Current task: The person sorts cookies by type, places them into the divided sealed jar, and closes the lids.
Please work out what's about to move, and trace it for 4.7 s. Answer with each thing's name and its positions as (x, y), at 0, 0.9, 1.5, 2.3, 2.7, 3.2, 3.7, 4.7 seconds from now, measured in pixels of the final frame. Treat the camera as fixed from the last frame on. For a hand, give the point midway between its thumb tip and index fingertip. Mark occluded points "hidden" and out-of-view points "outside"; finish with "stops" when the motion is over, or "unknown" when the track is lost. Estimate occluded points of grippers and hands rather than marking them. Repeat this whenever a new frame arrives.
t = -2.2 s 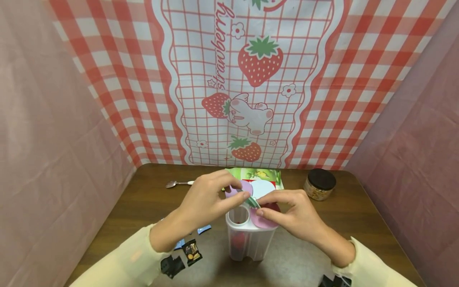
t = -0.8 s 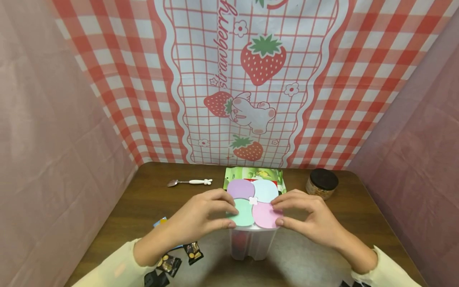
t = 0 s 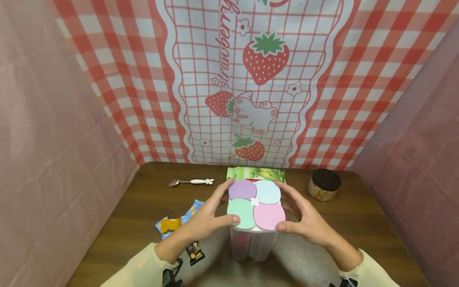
left hand: (236, 195) (235, 194) (234, 193) (221, 188) (222, 190) (217, 203) (220, 214) (231, 183)
right hand: (275, 202) (275, 201) (276, 200) (284, 236) (283, 240) (291, 210) (289, 197) (293, 235)

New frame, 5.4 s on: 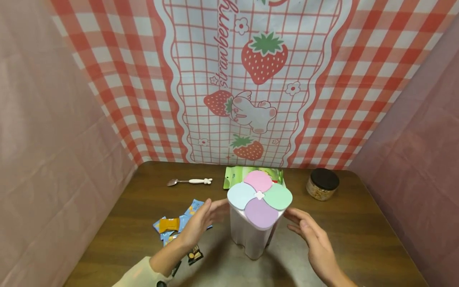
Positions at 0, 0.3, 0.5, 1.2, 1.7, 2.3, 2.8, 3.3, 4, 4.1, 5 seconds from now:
left hand: (221, 198) (221, 215) (222, 219) (231, 207) (238, 210) (238, 213) (238, 213) (238, 211) (236, 206) (237, 201) (244, 186)
right hand: (294, 215) (290, 203) (288, 200) (281, 197) (277, 198) stops

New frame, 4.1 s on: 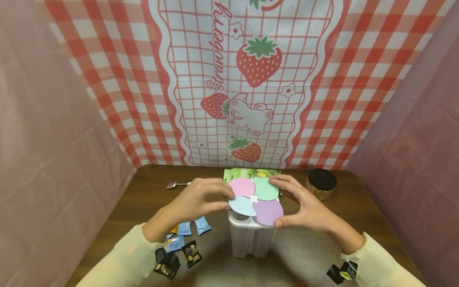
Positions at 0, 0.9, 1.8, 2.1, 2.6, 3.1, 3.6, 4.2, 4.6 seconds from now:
left hand: (233, 203) (240, 188) (239, 187) (239, 187) (231, 183) (205, 190) (199, 202) (195, 206) (196, 208)
right hand: (271, 201) (272, 202) (260, 203) stops

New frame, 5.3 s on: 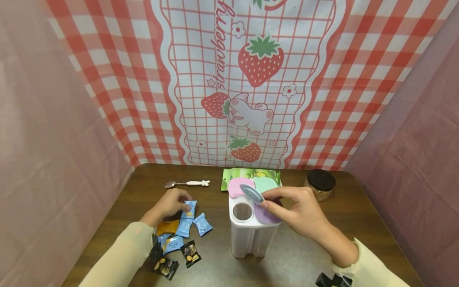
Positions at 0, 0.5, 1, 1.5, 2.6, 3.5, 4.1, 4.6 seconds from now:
small blue cookie packet: (189, 209) (195, 195) (214, 191) (238, 199) (243, 212) hidden hidden hidden
left hand: (191, 205) (194, 191) (211, 187) (232, 196) (239, 212) (216, 199) (202, 212) (205, 218)

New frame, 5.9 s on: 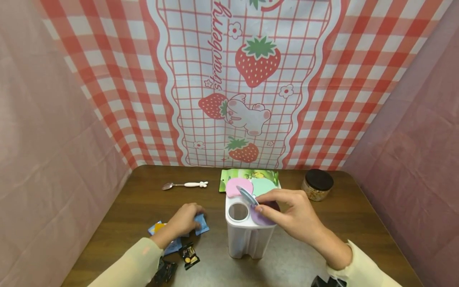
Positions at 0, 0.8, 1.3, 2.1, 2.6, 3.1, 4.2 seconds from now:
small blue cookie packet: (202, 224) (206, 208) (214, 199) (236, 205) (238, 209) (238, 210) hidden
left hand: (203, 220) (205, 202) (210, 193) (234, 199) (238, 201) (243, 208) (223, 213)

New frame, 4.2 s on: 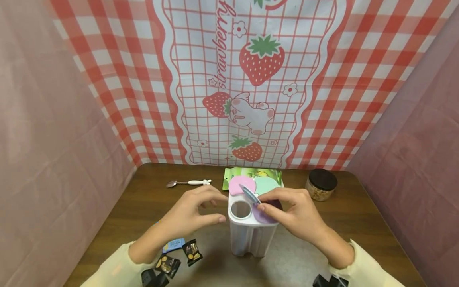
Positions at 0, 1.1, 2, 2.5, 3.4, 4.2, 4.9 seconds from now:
orange cookie packet: hidden (170, 224) (169, 223) (168, 220) (179, 202) (211, 183) (236, 189)
left hand: (227, 210) (170, 220) (169, 225) (168, 223) (176, 200) (205, 183) (230, 192)

